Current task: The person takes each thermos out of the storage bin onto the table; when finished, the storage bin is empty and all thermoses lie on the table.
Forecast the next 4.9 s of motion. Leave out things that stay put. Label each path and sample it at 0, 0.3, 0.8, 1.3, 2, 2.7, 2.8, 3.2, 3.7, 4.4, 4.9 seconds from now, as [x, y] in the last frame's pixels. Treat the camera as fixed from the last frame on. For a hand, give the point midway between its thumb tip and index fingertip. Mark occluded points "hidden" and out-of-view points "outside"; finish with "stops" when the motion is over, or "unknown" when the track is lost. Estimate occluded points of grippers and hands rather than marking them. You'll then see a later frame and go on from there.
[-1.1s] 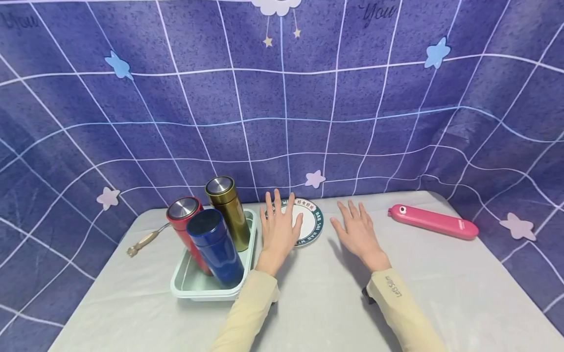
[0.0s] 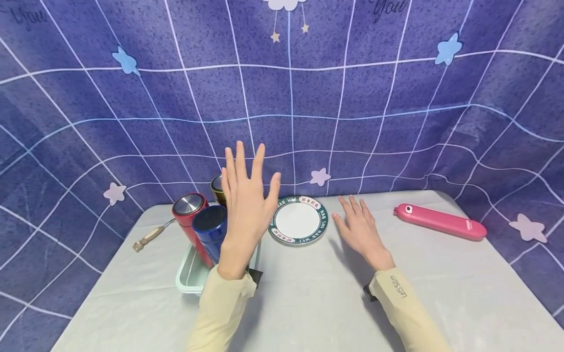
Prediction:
left hand: [265, 160] [238, 155] [185, 159] [152, 179] [147, 208] [164, 240] [166, 244] [174, 260] [182, 267] [182, 267] unknown

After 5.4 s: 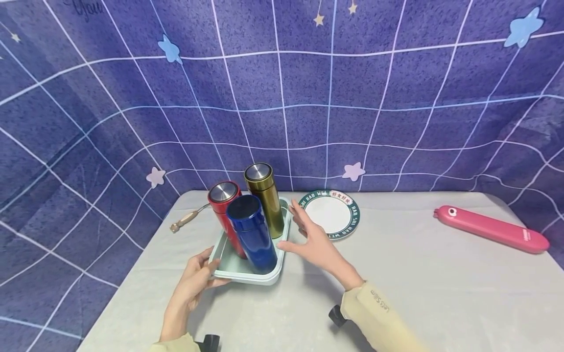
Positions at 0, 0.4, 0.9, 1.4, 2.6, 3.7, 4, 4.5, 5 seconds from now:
blue thermos: [252, 234] [252, 234] [252, 233] [252, 235] [263, 211] [333, 215] [356, 219] [391, 223] [411, 226]
right hand: [280, 221] [262, 226] [247, 227] [245, 231] [255, 206] [323, 210] [346, 212] [379, 216] [398, 219]

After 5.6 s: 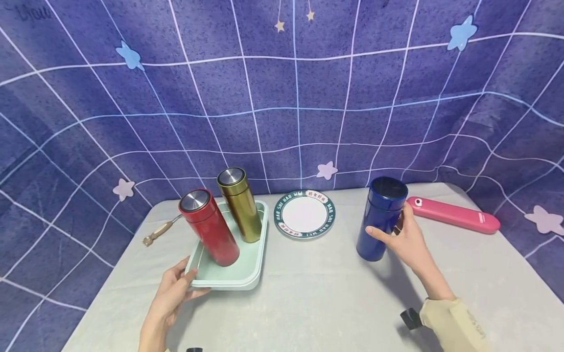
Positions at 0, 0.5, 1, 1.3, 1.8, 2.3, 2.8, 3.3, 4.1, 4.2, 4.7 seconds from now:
gold thermos: [241, 205] [241, 205] [241, 205] [241, 205] [241, 205] [241, 205] [241, 205] [241, 206] [240, 204] [240, 200] [239, 190]
right hand: [374, 211] [396, 170] [363, 148] [322, 158] [275, 178] [254, 186] [244, 194] [235, 196] [231, 197] [230, 195] [229, 188]

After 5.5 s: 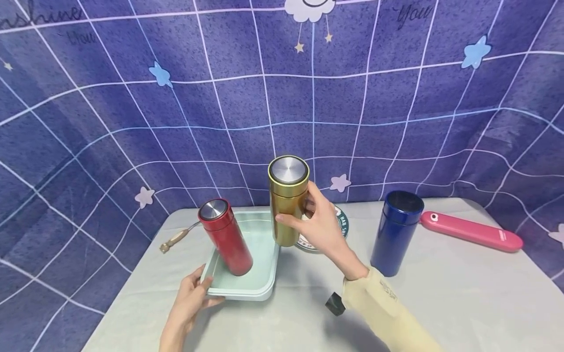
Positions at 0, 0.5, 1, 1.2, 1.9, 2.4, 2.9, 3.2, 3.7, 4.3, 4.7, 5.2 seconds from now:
gold thermos: [287, 200] [312, 213] [332, 227] [338, 230] [343, 238] stops
right hand: [278, 202] [303, 215] [323, 224] [328, 228] [334, 235] [341, 217] [338, 182] [321, 177] [270, 205] [230, 220] [219, 221] [212, 228]

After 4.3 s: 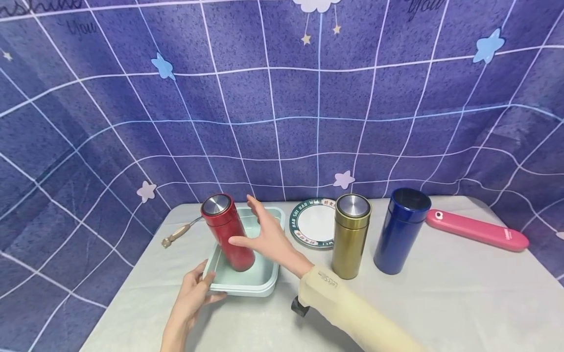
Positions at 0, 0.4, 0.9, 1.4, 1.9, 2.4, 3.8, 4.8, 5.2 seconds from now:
red thermos: [228, 232] [228, 232] [227, 232] [230, 228] [243, 222] [262, 219] [304, 246] [306, 246] [310, 249]
right hand: [233, 216] [221, 217] [215, 224] [217, 221] [232, 214] [251, 213] [292, 239] [296, 220] [300, 197]

